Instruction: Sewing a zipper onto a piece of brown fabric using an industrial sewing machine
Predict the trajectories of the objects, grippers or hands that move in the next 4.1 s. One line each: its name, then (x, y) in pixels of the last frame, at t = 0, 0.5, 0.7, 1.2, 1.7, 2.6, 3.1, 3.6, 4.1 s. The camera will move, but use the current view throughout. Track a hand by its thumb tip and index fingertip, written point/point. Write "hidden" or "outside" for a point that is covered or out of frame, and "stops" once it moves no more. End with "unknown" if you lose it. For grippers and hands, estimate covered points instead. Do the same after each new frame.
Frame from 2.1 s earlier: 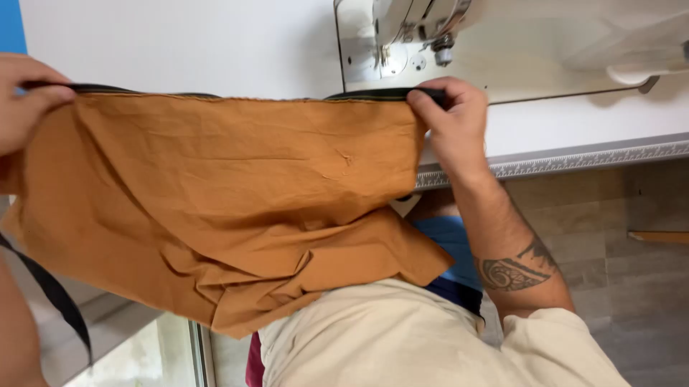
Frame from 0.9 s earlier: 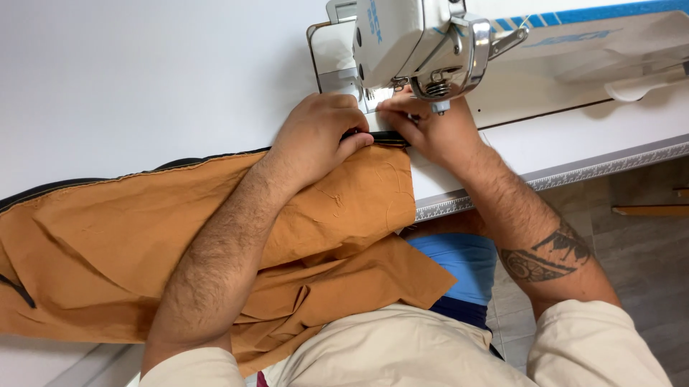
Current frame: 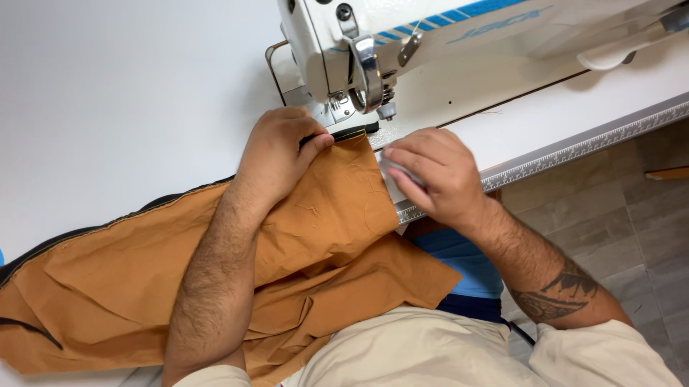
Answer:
brown fabric with black zipper: (258, 253) (278, 245) (279, 247) (256, 249) (241, 258) (241, 246) (244, 244) (247, 238) (251, 245)
left hand: (333, 134)/(326, 139) (334, 131)/(330, 136) (332, 132)/(328, 134) (327, 128)/(323, 131) (312, 126)/(307, 129) (315, 114)/(308, 119) (312, 111)/(303, 112) (312, 109)/(307, 110) (325, 106)/(311, 110)
right hand: (389, 170)/(385, 159) (375, 215)/(369, 207) (383, 194)/(376, 183) (357, 181)/(353, 154) (350, 162)/(343, 140) (361, 136)/(349, 111) stops

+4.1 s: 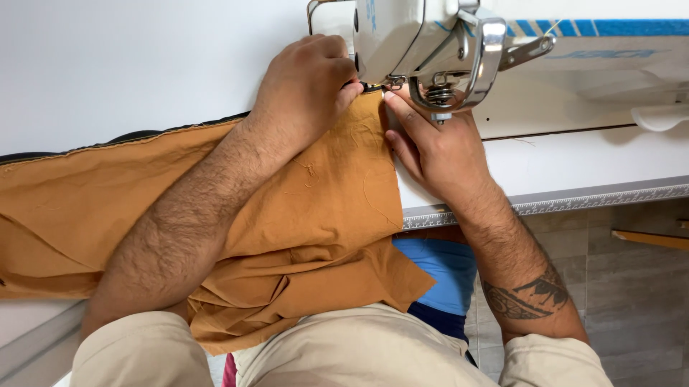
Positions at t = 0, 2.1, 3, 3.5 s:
brown fabric with black zipper: (242, 215) (231, 228) (235, 218) (238, 218)
right hand: (391, 128)/(389, 95) outside unknown

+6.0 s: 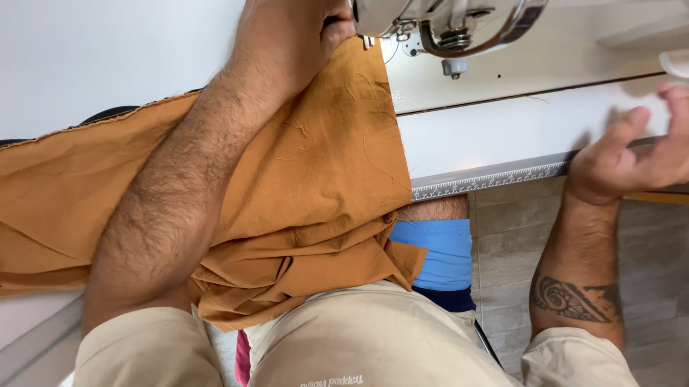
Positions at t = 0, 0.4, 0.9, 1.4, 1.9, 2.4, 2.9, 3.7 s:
brown fabric with black zipper: (237, 193) (231, 182) (281, 186) (242, 179) (215, 188) (199, 153) (198, 180) (197, 236)
left hand: (341, 29)/(330, 36) (363, 154)/(407, 121) (396, 152)/(397, 149) (211, 185)/(152, 135) (170, 173)/(105, 107) (135, 103)/(68, 28) unknown

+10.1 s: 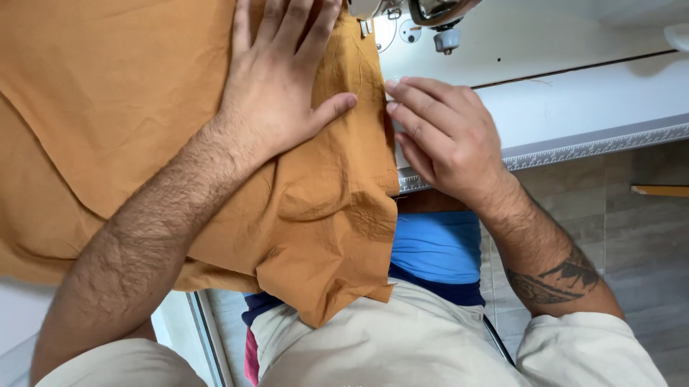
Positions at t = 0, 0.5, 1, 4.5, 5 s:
brown fabric with black zipper: (183, 129) (180, 140) (193, 141) (176, 129) (199, 115)
left hand: (357, 97)/outside (94, 157)/outside (57, 128)/outside unknown
right hand: (394, 131)/(391, 113) (384, 147)/(383, 130) (378, 141)/(374, 118) (373, 182)/(371, 139) (404, 130)/(403, 109)

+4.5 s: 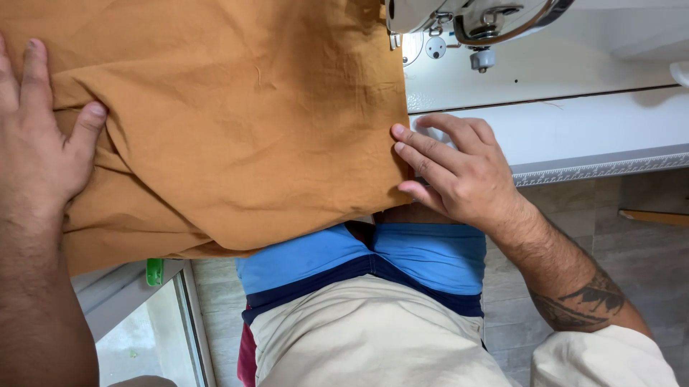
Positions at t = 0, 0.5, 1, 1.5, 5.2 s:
brown fabric with black zipper: (210, 118) (216, 108) (185, 132) (179, 138) (228, 140)
right hand: (396, 185)/(397, 143) (435, 136)/(432, 116) (398, 227)/(400, 208) (395, 221)/(396, 230) (367, 233)/(363, 217)

